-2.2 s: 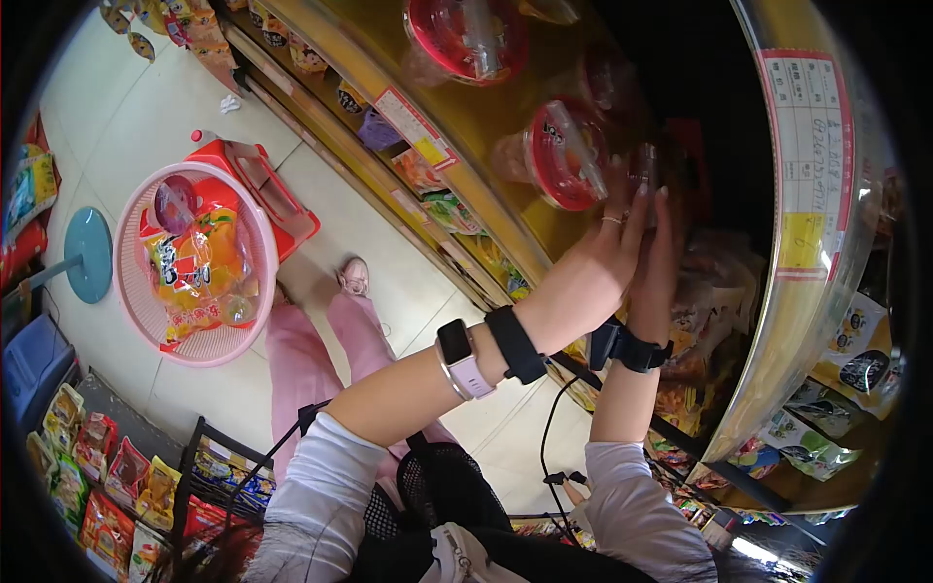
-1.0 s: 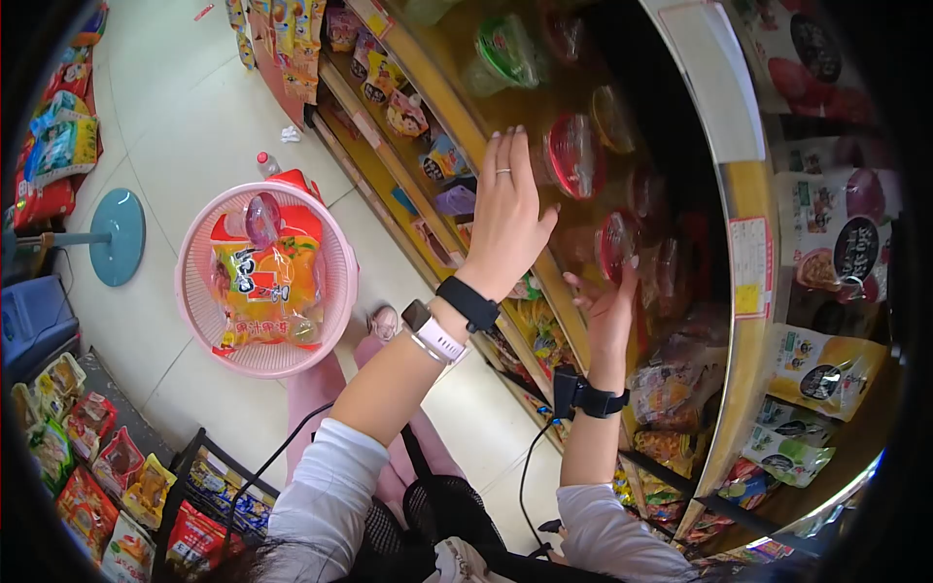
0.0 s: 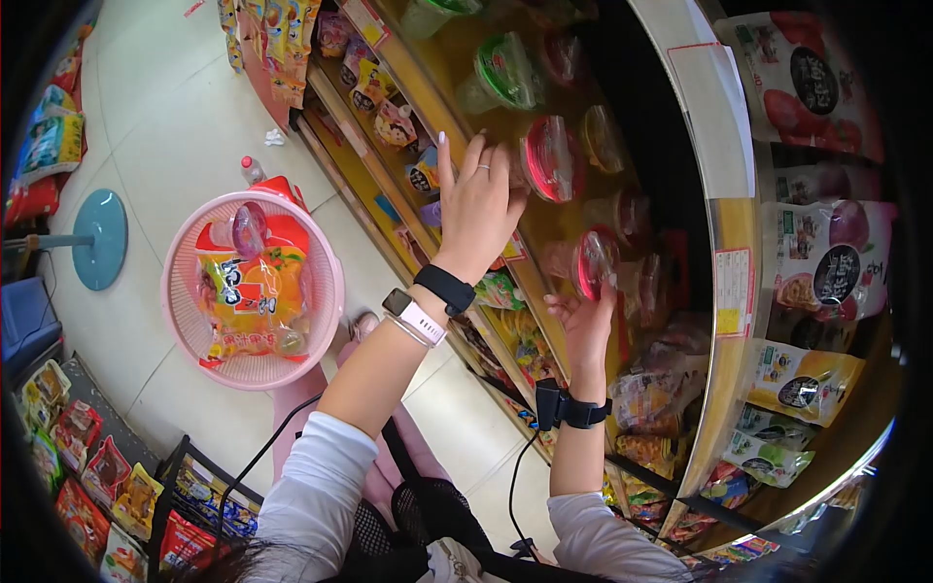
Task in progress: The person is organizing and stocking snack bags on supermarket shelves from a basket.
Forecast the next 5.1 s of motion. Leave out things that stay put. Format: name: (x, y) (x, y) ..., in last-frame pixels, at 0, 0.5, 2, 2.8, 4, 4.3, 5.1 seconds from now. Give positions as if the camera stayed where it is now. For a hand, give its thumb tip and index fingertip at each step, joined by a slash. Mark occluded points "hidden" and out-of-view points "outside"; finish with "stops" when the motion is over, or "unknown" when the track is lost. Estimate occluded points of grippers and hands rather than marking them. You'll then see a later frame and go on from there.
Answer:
purple-lidded jelly cup: (246, 229) (246, 229) (227, 258) (617, 370) (619, 325) stops
left hand: (518, 189)/(505, 141) (544, 308)/(546, 266) (227, 256)/(221, 237) (624, 379)/(627, 345) (261, 331)/(244, 321) (216, 305)/(202, 294) (211, 295)/(213, 295)
right hand: (610, 276)/(576, 263) (652, 279)/(638, 266) (426, 376)/(442, 352) (632, 370)/(621, 355) (484, 367)/(483, 359) (296, 303)/(306, 296) (294, 284)/(298, 290)

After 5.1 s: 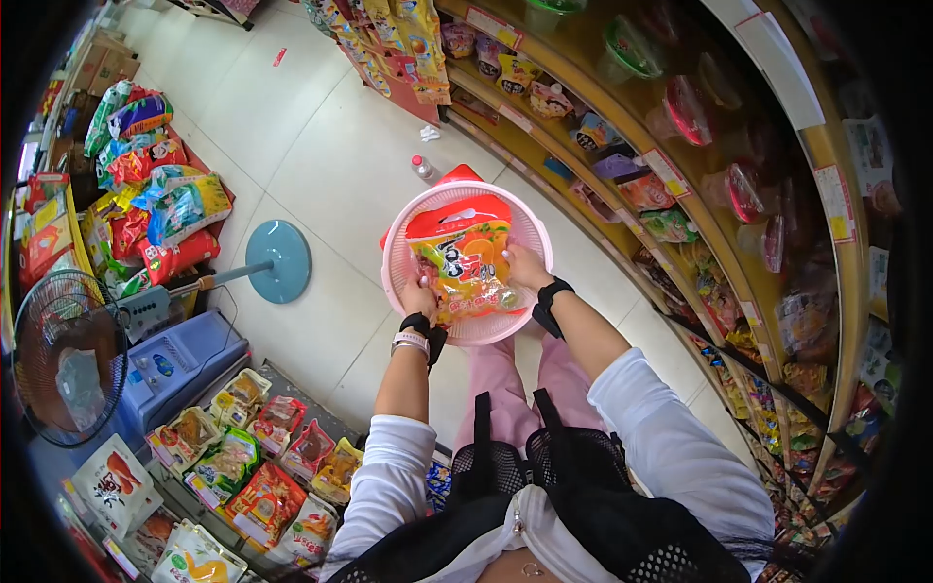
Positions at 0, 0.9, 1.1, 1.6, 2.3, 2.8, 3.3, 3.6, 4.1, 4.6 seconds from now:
orange and red jelly bag: (465, 258) (512, 307) (594, 334) (749, 391) (784, 304) (781, 314) (783, 295) stops
clear jelly bag with orange print: hidden hidden (448, 248) (448, 248) (448, 248) (448, 248) (448, 248) (460, 250) (469, 258) (471, 259)
left hand: (424, 275)/(425, 275) (462, 326)/(470, 315) (539, 347)/(544, 339) (731, 375)/(728, 372) (799, 265)/(793, 247) (801, 298)/(798, 282) (663, 325)/(664, 321) (477, 299)/(471, 297) (416, 274)/(410, 249) (417, 285)/(422, 276)
right hand: (503, 249)/(506, 255) (575, 298)/(578, 295) (644, 337)/(646, 335) (750, 414)/(748, 413) (799, 302)/(803, 295) (784, 293)/(789, 288) (766, 329)/(761, 327) (629, 321)/(628, 320) (499, 232)/(512, 223) (516, 244)/(519, 246)

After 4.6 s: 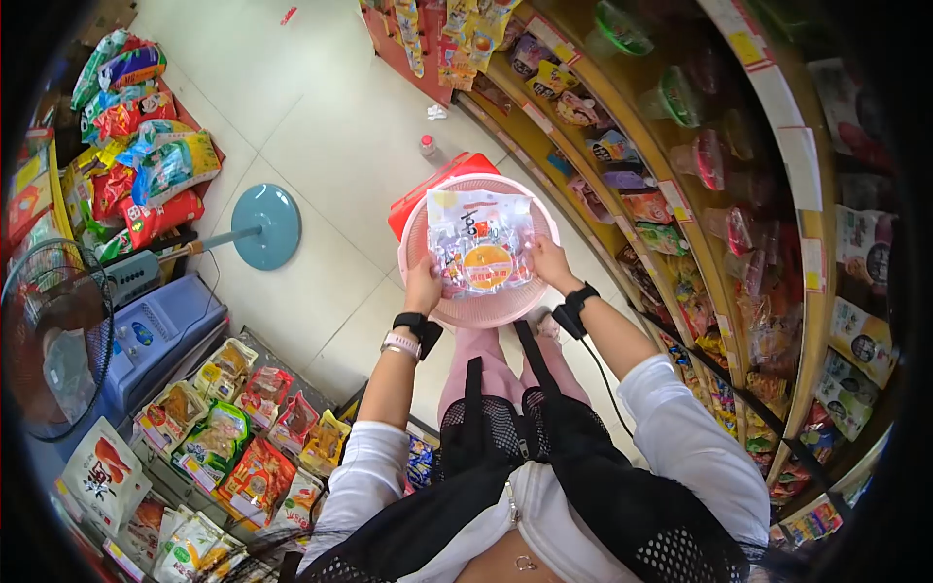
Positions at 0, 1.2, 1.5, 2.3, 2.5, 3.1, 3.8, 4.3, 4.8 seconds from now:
clear jelly bag with orange print: (481, 245) (752, 375) (755, 363) (764, 363) stops
green plum jelly pouches: (844, 396) (844, 396) (844, 396) (844, 396) (841, 398) (845, 378) (851, 368) (849, 367) (840, 412)
left hand: (431, 267)/(437, 258) (750, 366)/(752, 364) (771, 337)/(773, 330) (824, 434)/(839, 413) (837, 423)/(858, 397) (829, 403)/(837, 379) (831, 393)/(841, 362) (827, 390)/(844, 370) (820, 424)/(849, 411)
right hand: (530, 238)/(530, 240) (762, 400)/(760, 398) (773, 382)/(775, 378) (809, 457)/(820, 444) (836, 445)/(847, 427) (857, 422)/(873, 398) (868, 401)/(872, 386) (867, 392)/(876, 382) (839, 444)/(842, 444)

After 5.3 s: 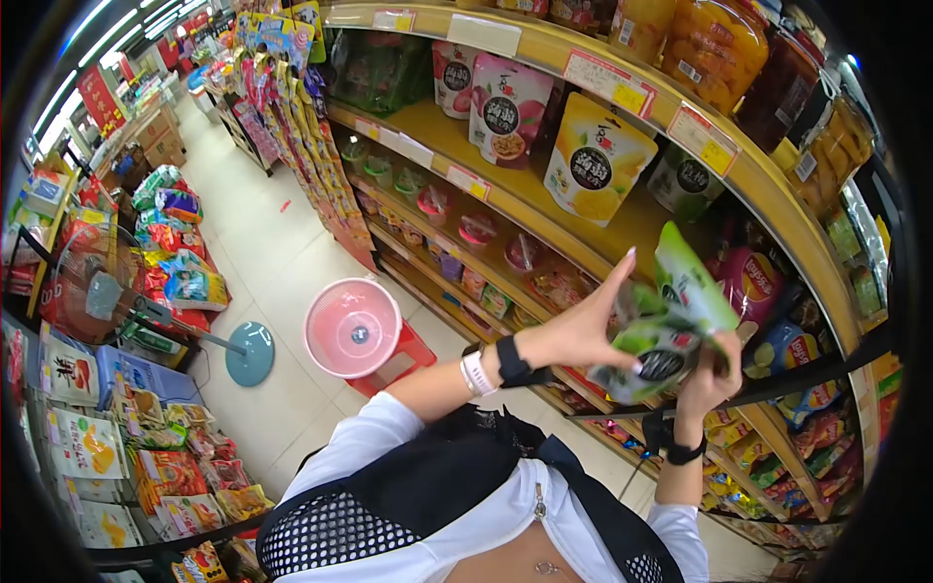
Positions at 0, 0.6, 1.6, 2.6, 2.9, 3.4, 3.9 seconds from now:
green plum jelly pouches: (668, 332) (458, 378) (338, 327) (346, 326) (350, 328) (354, 335) (363, 329)
left hand: (633, 366)/(626, 251) (430, 353)/(417, 292) (322, 321)/(325, 319) (316, 300)/(311, 281) (328, 311)/(324, 296) (337, 317)/(338, 307) (342, 316)/(347, 309)
right hand: (705, 338)/(707, 332) (486, 353)/(472, 340) (348, 319)/(345, 317) (427, 389)/(428, 391) (426, 387)/(426, 387) (426, 404)/(430, 403) (441, 405)/(443, 406)

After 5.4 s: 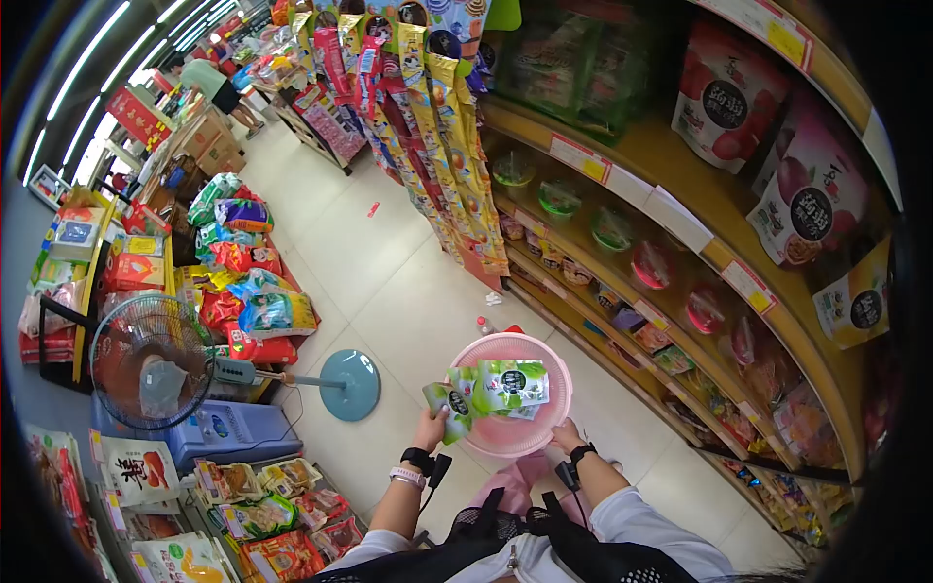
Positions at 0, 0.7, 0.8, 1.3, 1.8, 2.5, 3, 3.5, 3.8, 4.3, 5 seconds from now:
yellow jelly pouches: (860, 303) (860, 303) (860, 303) (860, 303) (860, 303) (860, 303) (860, 303) (847, 319) (843, 315) (833, 416) (529, 420)
left hand: (446, 403)/(450, 405) (467, 410)/(460, 405) (467, 416)/(458, 412) (458, 401)/(448, 389) (458, 392)/(449, 379) (481, 397)/(477, 391) (621, 365)/(622, 353) (852, 333)/(857, 268) (846, 335)/(845, 279) (784, 482)/(815, 369) (507, 429)/(511, 420)
right hand: (550, 424)/(550, 414) (548, 412)/(546, 408) (549, 414)/(549, 407) (586, 446)/(585, 447) (622, 486)/(619, 490) (615, 477)/(614, 478) (812, 418)/(820, 404) (891, 298)/(886, 286) (891, 291)/(893, 272) (866, 421)/(868, 414) (539, 405)/(540, 407)

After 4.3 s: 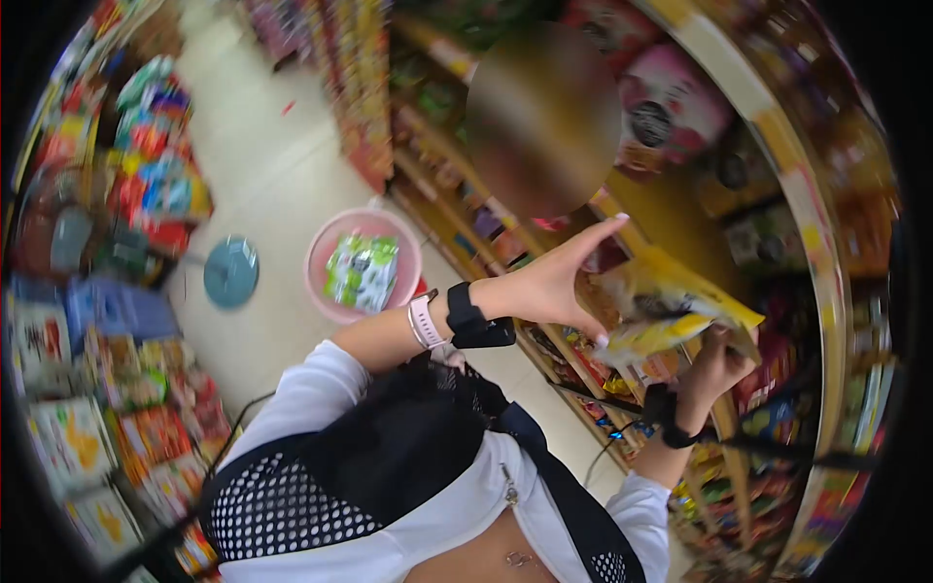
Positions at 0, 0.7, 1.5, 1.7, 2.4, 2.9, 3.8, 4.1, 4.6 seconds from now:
yellow jelly pouches: (674, 309) (379, 295) (361, 261) (354, 255) stops
pink passion fruit jelly pouches: (666, 112) (666, 112) (666, 112) (656, 121) (690, 152) (436, 271) (364, 273) (359, 265) (358, 267)
left hand: (602, 332)/(624, 216) (353, 287)/(359, 284) (357, 272)/(358, 268) (402, 272)/(406, 269) (359, 297)/(362, 295) (410, 297)/(421, 255) (338, 282)/(332, 277) (364, 285)/(353, 266) (351, 291)/(342, 281)
right hand: (716, 317)/(718, 309) (386, 273)/(388, 277) (573, 214)/(585, 201) (698, 123)/(722, 132) (727, 161)/(730, 153) (462, 232)/(460, 223) (392, 260)/(396, 263) (440, 193)/(439, 190) (615, 46)/(627, 46)

